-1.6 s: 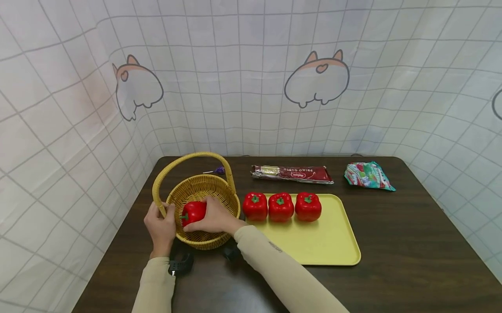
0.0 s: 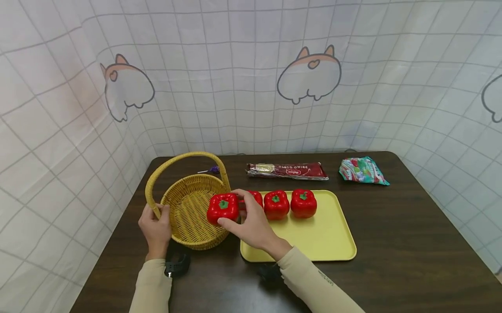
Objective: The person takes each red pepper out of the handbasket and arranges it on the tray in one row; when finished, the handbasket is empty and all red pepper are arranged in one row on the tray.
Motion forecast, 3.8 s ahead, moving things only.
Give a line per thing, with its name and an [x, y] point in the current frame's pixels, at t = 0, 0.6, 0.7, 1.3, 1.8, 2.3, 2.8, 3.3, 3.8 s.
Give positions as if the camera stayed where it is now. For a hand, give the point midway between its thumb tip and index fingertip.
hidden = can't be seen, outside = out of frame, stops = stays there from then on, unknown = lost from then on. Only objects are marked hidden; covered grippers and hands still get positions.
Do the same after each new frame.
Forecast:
red bell pepper: [223, 210] [268, 197] [274, 196] [307, 192] [334, 190] [341, 195] [336, 202] stops
right hand: [227, 203] [270, 192] [276, 190] [312, 186] [338, 184] [343, 187] [337, 191] [334, 193] [333, 193]

